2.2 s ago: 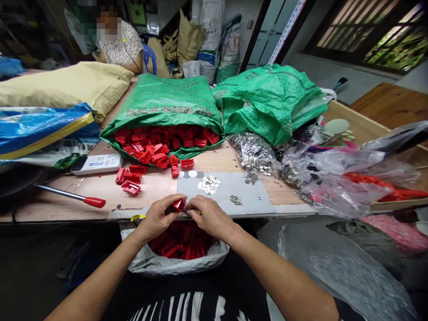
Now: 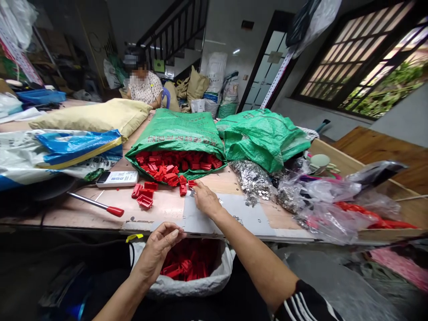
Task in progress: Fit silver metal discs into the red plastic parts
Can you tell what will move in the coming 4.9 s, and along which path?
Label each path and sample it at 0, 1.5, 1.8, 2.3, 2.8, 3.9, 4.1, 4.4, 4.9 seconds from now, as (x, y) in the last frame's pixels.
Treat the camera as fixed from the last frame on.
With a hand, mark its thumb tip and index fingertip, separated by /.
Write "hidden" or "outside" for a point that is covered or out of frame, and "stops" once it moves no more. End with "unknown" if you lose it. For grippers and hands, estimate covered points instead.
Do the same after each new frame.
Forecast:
red plastic part: (192, 185) (188, 234) (189, 232) (187, 232) (194, 239) (191, 239) (191, 239) (188, 237) (187, 233)
left hand: (178, 231)/(178, 229) (187, 235)/(187, 218) (184, 233)/(186, 218) (183, 233)/(187, 221) (191, 234)/(197, 232) (189, 234)/(189, 221) (189, 236)/(187, 220) (184, 239)/(186, 223) (190, 240)/(189, 223)
right hand: (196, 196)/(191, 190) (223, 206)/(221, 205) (224, 206)/(223, 206) (225, 205)/(222, 203) (199, 225)/(197, 221) (204, 222)/(201, 222) (205, 223)/(202, 221) (236, 214)/(232, 212) (239, 216)/(237, 216)

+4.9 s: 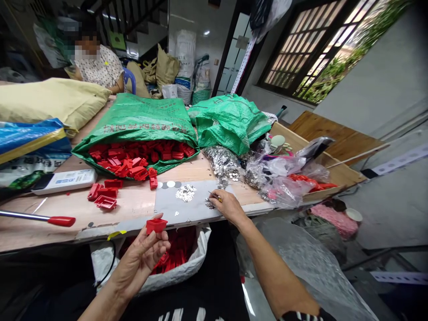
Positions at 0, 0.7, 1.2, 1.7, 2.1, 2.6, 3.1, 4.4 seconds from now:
small yellow-handled screwdriver: (183, 211) (187, 214) (178, 219) (175, 224) (185, 213) (177, 216) hidden hidden
left hand: (159, 233)/(160, 215) (167, 230)/(161, 216) (167, 233)/(163, 217) (164, 233)/(165, 218) (162, 233)/(163, 219) (160, 228)/(162, 216) (161, 225)/(170, 211) (163, 226)/(165, 216)
right hand: (212, 199)/(210, 199) (180, 218)/(179, 218) (175, 222)/(172, 220) (171, 227)/(167, 228) (181, 214)/(176, 210) (178, 218)/(171, 216) (174, 224)/(169, 224) (170, 224)/(168, 225)

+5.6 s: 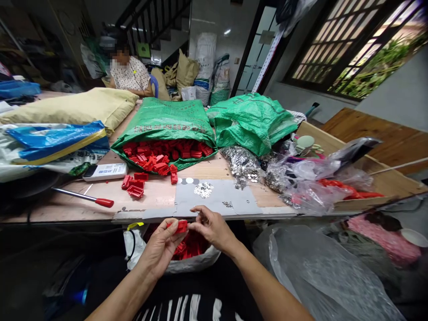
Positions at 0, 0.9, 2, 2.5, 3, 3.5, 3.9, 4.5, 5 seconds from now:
red plastic part: (181, 226) (174, 217) (176, 213) (177, 213) (177, 214) (178, 209) (180, 209) (180, 210) (184, 217)
small yellow-handled screwdriver: hidden (197, 209) (192, 215) (188, 219) (192, 214) (192, 213) (189, 214) (188, 215) (194, 220)
left hand: (179, 223)/(176, 222) (180, 221)/(171, 205) (179, 218)/(178, 203) (179, 215)/(179, 201) (180, 218)/(179, 202) (185, 217)/(185, 204) (184, 216)/(186, 202) (184, 217)/(185, 204) (182, 211)/(181, 209)
right hand: (192, 223)/(191, 213) (188, 213)/(190, 207) (189, 220)/(185, 215) (188, 222)/(183, 221) (192, 218)/(186, 214) (193, 216)/(190, 214) (193, 215)/(188, 215) (191, 215)/(187, 214) (194, 223)/(187, 210)

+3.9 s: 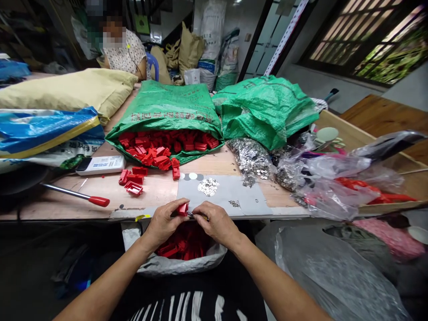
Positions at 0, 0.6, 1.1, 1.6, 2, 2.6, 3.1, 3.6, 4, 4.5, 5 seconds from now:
red plastic part: (183, 209) (182, 210) (187, 221) (188, 223) (186, 228) hidden hidden hidden hidden hidden hidden
red plastic part: (176, 173) (176, 173) (176, 173) (176, 173) (176, 173) (175, 175) (168, 184) (173, 218) (178, 221) stops
small yellow-handled screwdriver: (192, 214) (191, 216) (198, 225) hidden hidden hidden hidden (190, 218) (249, 204) hidden hidden
left hand: (186, 216)/(189, 201) (186, 217)/(188, 203) (184, 215)/(184, 212) (183, 215)/(186, 216) (183, 221)/(179, 227) (174, 221)/(174, 218) (170, 216)/(167, 214) (177, 221)/(171, 209) (184, 225)/(174, 214) (186, 228)/(175, 215) (186, 228)/(176, 214)
right hand: (197, 216)/(192, 215) (195, 216)/(190, 214) (199, 229)/(190, 212) (197, 228)/(189, 220) (196, 218)/(190, 227) (179, 189)/(174, 176) (172, 191)/(169, 188) (186, 226)/(179, 213) (241, 204)/(238, 204) (237, 202)/(234, 201) (237, 199)/(234, 198)

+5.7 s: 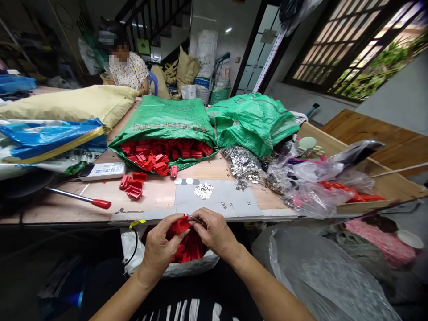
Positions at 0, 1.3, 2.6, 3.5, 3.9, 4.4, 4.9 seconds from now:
red plastic part: (181, 225) (180, 231) (174, 221) (172, 221) (173, 218) (178, 222) (179, 221)
small yellow-handled screwdriver: (197, 220) (200, 219) hidden hidden (201, 193) (196, 210) (197, 214)
left hand: (185, 230)/(184, 216) (185, 234)/(187, 220) (179, 227)/(175, 218) (179, 226)/(175, 218) (181, 224)/(177, 215) (184, 226)/(182, 214) (186, 228)/(185, 214)
right hand: (192, 222)/(190, 223) (187, 226)/(194, 223) (203, 194)/(201, 194) (197, 193)/(196, 191) (195, 197)/(194, 198) (186, 214)/(190, 217) (185, 218)/(193, 221)

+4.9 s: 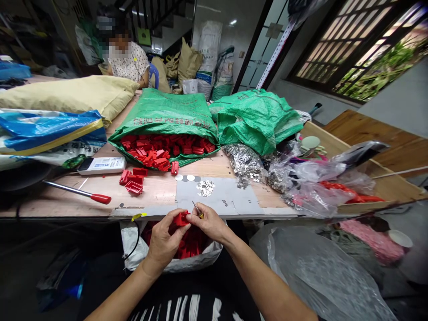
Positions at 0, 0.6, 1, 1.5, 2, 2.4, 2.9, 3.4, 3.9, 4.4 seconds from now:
red plastic part: (181, 218) (182, 216) (181, 215) (180, 206) (179, 206) (180, 206) (180, 206) (181, 205) (178, 209) (185, 218)
small yellow-handled screwdriver: (199, 211) (201, 209) (199, 210) (195, 209) (188, 212) (188, 211) (188, 211) (193, 211) (198, 212) (196, 221)
left hand: (187, 226)/(187, 211) (187, 224)/(185, 207) (187, 222)/(185, 208) (183, 211)/(186, 197) (182, 212)/(185, 200) (182, 212)/(185, 200) (182, 211)/(185, 199) (178, 211)/(185, 199) (184, 215)/(183, 204) (180, 213)/(183, 211)
right hand: (187, 216)/(195, 218) (190, 213)/(194, 216) (187, 214)/(191, 216) (195, 211)/(191, 208) (193, 214)/(190, 213) (193, 211)/(190, 211) (192, 212)/(191, 213) (192, 211)/(186, 208) (199, 214)/(193, 210) (193, 223)/(184, 214)

